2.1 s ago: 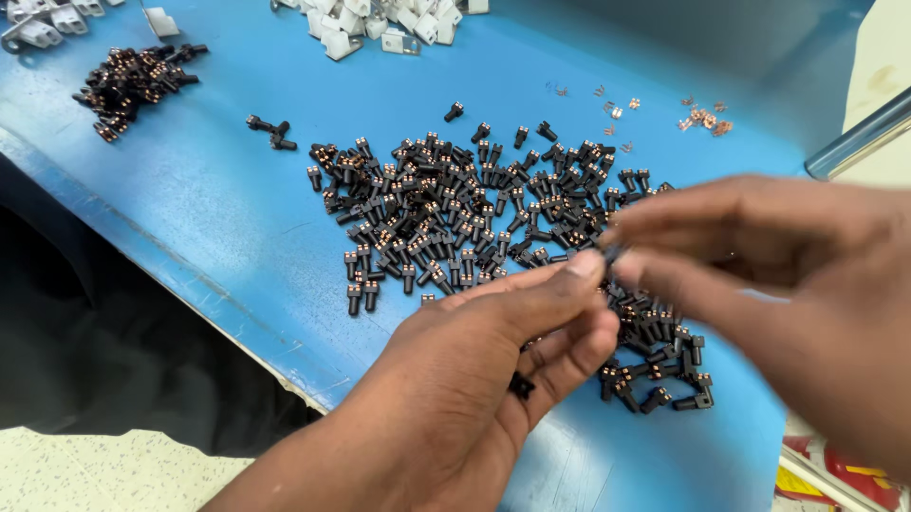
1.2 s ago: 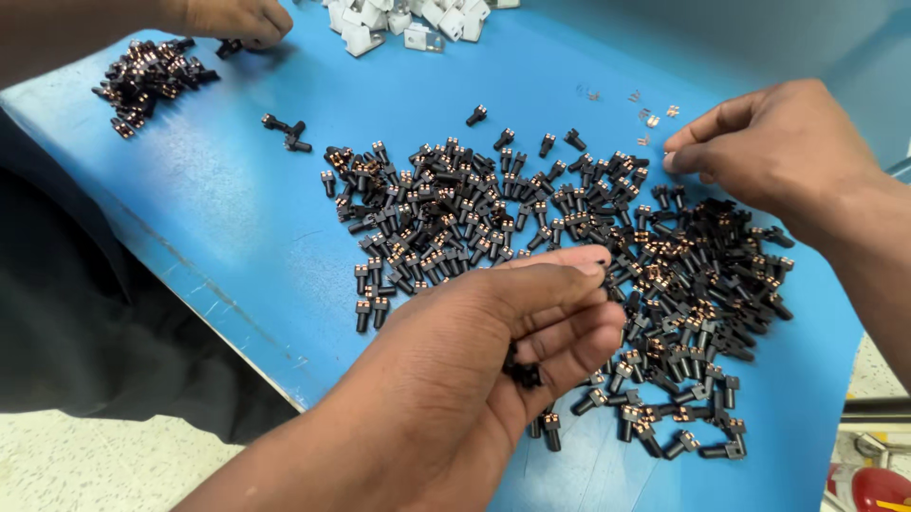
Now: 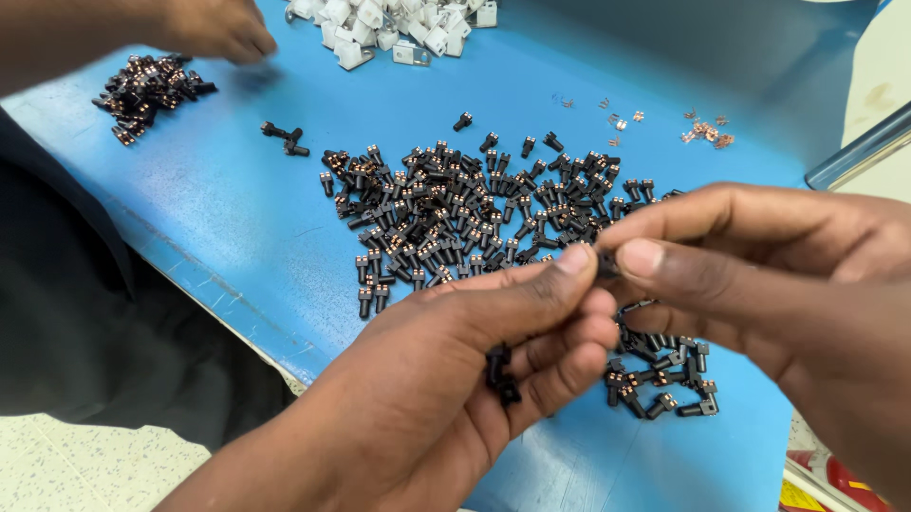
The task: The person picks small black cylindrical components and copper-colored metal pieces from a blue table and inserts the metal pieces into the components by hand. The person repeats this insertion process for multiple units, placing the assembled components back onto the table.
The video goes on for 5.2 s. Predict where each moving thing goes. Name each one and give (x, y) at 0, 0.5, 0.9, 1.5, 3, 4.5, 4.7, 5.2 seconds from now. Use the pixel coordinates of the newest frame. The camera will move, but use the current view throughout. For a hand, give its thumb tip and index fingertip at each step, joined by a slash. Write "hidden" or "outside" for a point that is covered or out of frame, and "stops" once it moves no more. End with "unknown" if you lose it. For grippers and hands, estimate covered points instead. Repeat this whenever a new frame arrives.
black cylindrical component: (606, 265) (679, 156) hidden hidden hidden hidden hidden hidden
black cylindrical component: hidden hidden hidden hidden hidden (564, 351) (627, 197) hidden
handful of black components: (501, 374) (533, 275) (487, 288) (391, 376) hidden (483, 402) (492, 345) hidden
small copper clip: hidden hidden hidden hidden (619, 278) (561, 331) (632, 188) hidden
left hand: (571, 251)/(606, 283) (539, 215)/(561, 216) (493, 225)/(504, 239) (416, 261)/(442, 323) (525, 277)/(579, 288) (530, 299)/(571, 354) (488, 290)/(534, 290) (509, 210)/(539, 236)
right hand: (663, 250)/(637, 240) (688, 151)/(696, 146) (602, 147)/(626, 139) (599, 166)/(620, 166) (663, 262)/(616, 262) (597, 329)/(583, 305) (634, 186)/(641, 178) (606, 125)/(621, 116)

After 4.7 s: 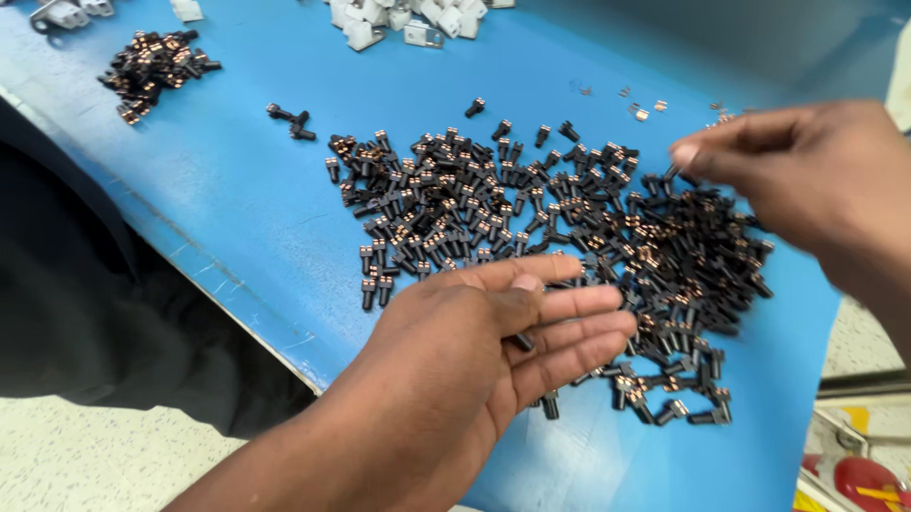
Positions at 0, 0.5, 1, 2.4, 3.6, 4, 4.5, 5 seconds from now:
black cylindrical component: hidden hidden (582, 199) (597, 255) (593, 275) (637, 163) stops
black cylindrical component: hidden hidden hidden hidden hidden hidden (532, 230) (545, 245)
small copper clip: hidden hidden (627, 169) (598, 240) (599, 259) (641, 154) stops
small copper clip: hidden hidden (644, 91) (644, 91) (644, 91) (644, 91) (640, 151) (634, 239)
left hand: (519, 280)/(570, 280) (544, 188)/(578, 218) (543, 190)/(576, 209) (564, 237)/(578, 247) (552, 254)/(572, 315) (520, 210)/(568, 264) (517, 227)/(562, 221) (520, 247)/(581, 301)
right hand: (681, 162)/(688, 153) (643, 97)/(660, 87) (673, 174)/(712, 94) (628, 242)/(627, 206) (644, 260)/(636, 246) (663, 123)/(672, 113) (654, 90)/(665, 80) (662, 261)/(658, 225)

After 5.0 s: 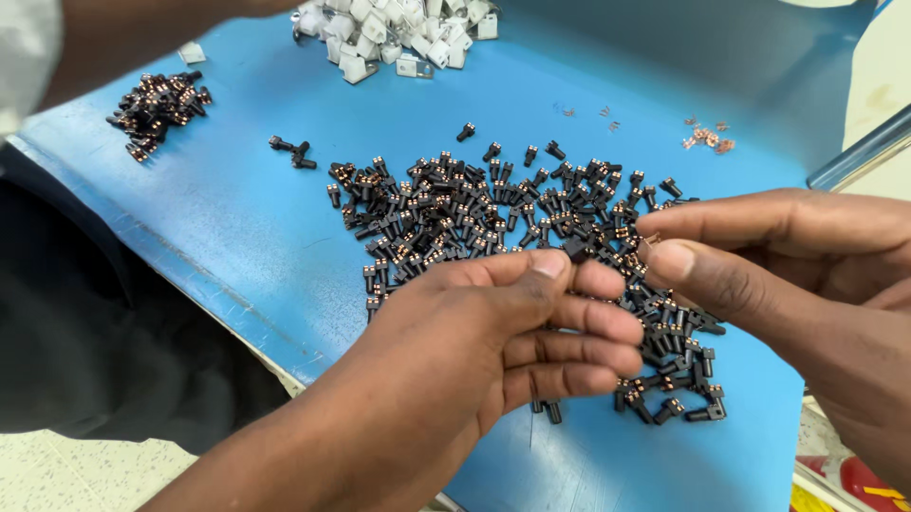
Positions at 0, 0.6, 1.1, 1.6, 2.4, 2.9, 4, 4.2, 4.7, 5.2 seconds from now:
black cylindrical component: (575, 249) (599, 271) (630, 211) hidden hidden hidden hidden hidden hidden hidden
black cylindrical component: hidden hidden hidden hidden hidden hidden (636, 238) (624, 228) (603, 211) hidden
small copper clip: (651, 242) (617, 261) (632, 198) hidden hidden hidden hidden hidden hidden hidden
left hand: (553, 251)/(611, 297) (556, 283)/(600, 345) (599, 238)/(604, 305) outside (191, 61)/(187, 44) (204, 33)/(208, 3) (619, 172)/(652, 269) (619, 209)/(624, 299) (539, 216)/(567, 252) (524, 226)/(555, 257)
right hand: (678, 259)/(671, 229) (650, 285)/(625, 249) (661, 198)/(663, 195) (710, 149)/(704, 126) (777, 149)/(762, 151) (784, 151)/(770, 153) (677, 254)/(653, 231) (663, 259)/(645, 256) (626, 202)/(626, 197) (584, 108)/(590, 100)

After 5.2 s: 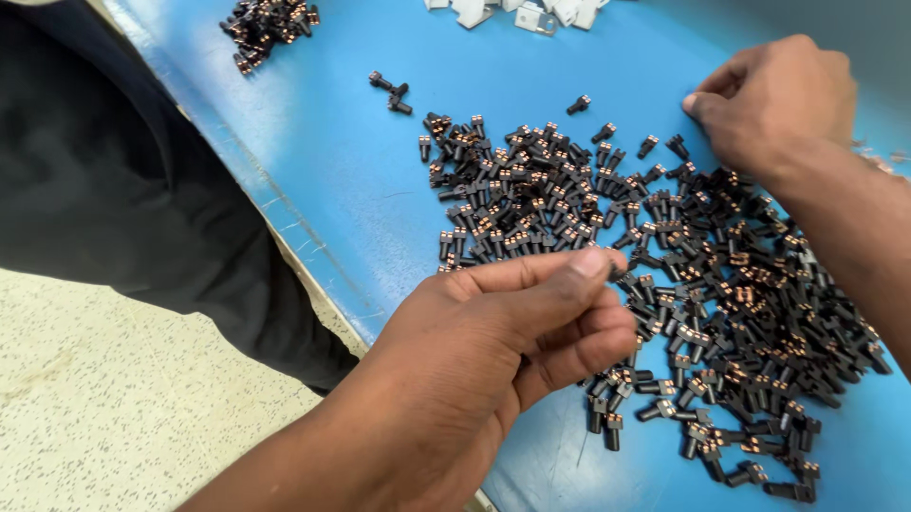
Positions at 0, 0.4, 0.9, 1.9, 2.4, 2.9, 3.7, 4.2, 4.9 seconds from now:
black cylindrical component: (615, 270) (655, 233) (694, 311) hidden hidden hidden hidden hidden hidden
black cylindrical component: hidden hidden hidden (572, 302) (603, 342) (666, 337) (692, 255) (682, 237) (656, 277)
handful of black components: hidden (523, 340) (521, 389) (540, 342) (524, 406) (553, 421) (596, 387) (595, 374) (571, 391)
small copper clip: hidden hidden hidden hidden (727, 325) (686, 332) (708, 253) hidden hidden
left hand: (587, 251)/(614, 294) (617, 240)/(655, 242) (634, 317)/(662, 316) (554, 259)/(590, 285) (602, 286)/(617, 325) (648, 283)/(660, 350) (646, 222)/(673, 285) (649, 201)/(663, 267) (632, 240)/(649, 282)
right hand: (696, 104)/(707, 95) (776, 205)/(780, 154) (694, 329)/(699, 265) (788, 128)/(793, 130) (766, 348)/(755, 312) (711, 370)/(712, 320) (724, 285)/(727, 249) (696, 268)/(702, 226) (661, 262)/(671, 203)

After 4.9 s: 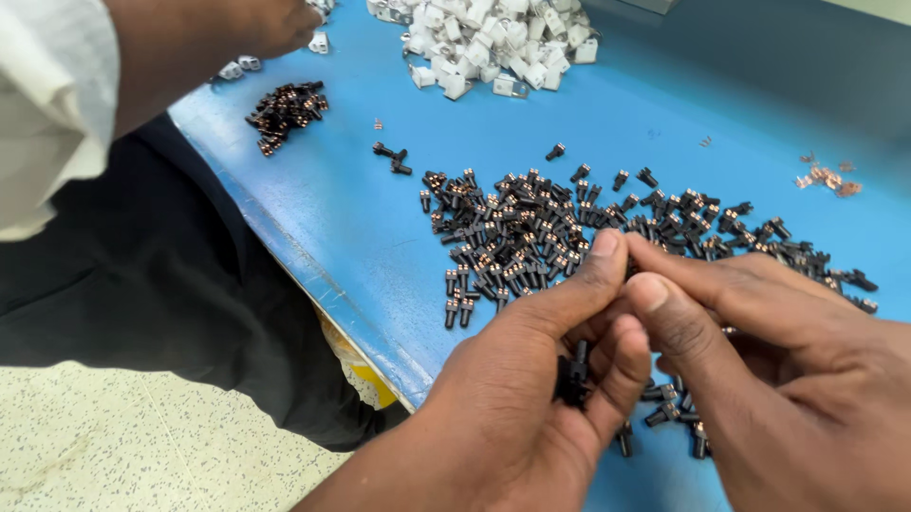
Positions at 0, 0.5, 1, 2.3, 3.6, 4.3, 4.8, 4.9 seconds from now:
black cylindrical component: (631, 266) (653, 235) hidden hidden hidden hidden hidden hidden
black cylindrical component: hidden hidden hidden (728, 326) (708, 245) hidden hidden hidden
handful of black components: (574, 375) (578, 374) (587, 341) hidden (592, 366) (586, 328) (599, 333) (602, 334)
left hand: (606, 238)/(626, 272) (590, 284)/(619, 317) (611, 257)/(641, 301) (695, 350)/(718, 336) (624, 279)/(659, 302) (598, 288)/(637, 310) (602, 274)/(652, 297) (605, 266)/(658, 295)
right hand: (631, 252)/(632, 204) (696, 238)/(694, 220) (711, 126)/(736, 128) (796, 301)/(737, 303) (731, 239)/(727, 229) (843, 192)/(863, 177) (812, 195)/(816, 186) (818, 186)/(825, 185)

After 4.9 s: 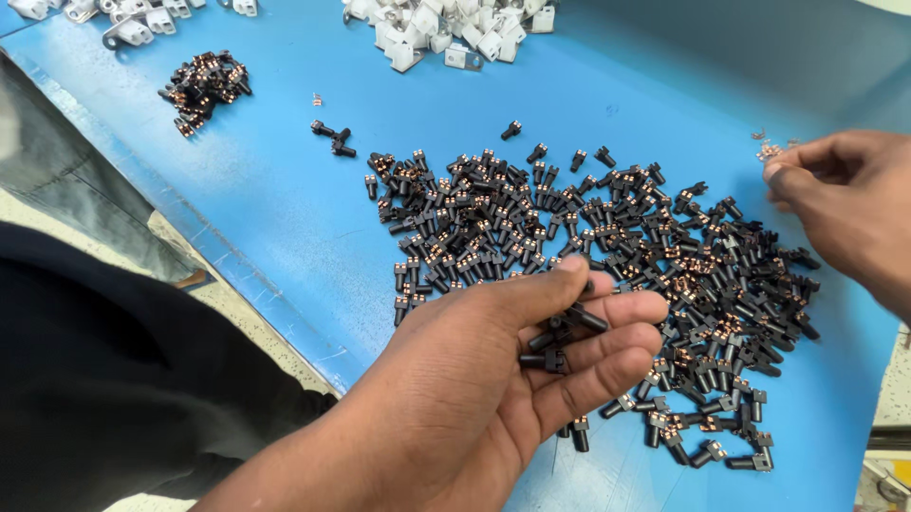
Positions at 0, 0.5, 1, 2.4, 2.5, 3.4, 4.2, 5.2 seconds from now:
black cylindrical component: (585, 286) (623, 306) (681, 338) (686, 291) (687, 299) hidden (692, 163) hidden
handful of black components: (559, 338) (545, 390) (537, 424) (540, 394) (538, 396) (554, 388) (554, 337) (559, 345)
small copper clip: hidden (704, 285) (680, 300) (693, 271) (694, 275) hidden (700, 150) hidden
left hand: (561, 266)/(616, 295) (613, 300)/(659, 317) (629, 328)/(662, 345) (644, 305)/(676, 319) (640, 299)/(672, 313) (641, 303)/(673, 300) (581, 284)/(598, 306) (619, 262)/(657, 257)
right hand: (770, 167)/(777, 166) (760, 291)/(777, 233) (738, 301)/(779, 240) (732, 275)/(729, 248) (718, 282)/(714, 252) (728, 355)/(732, 304) (697, 152)/(708, 140) (795, 233)/(767, 237)

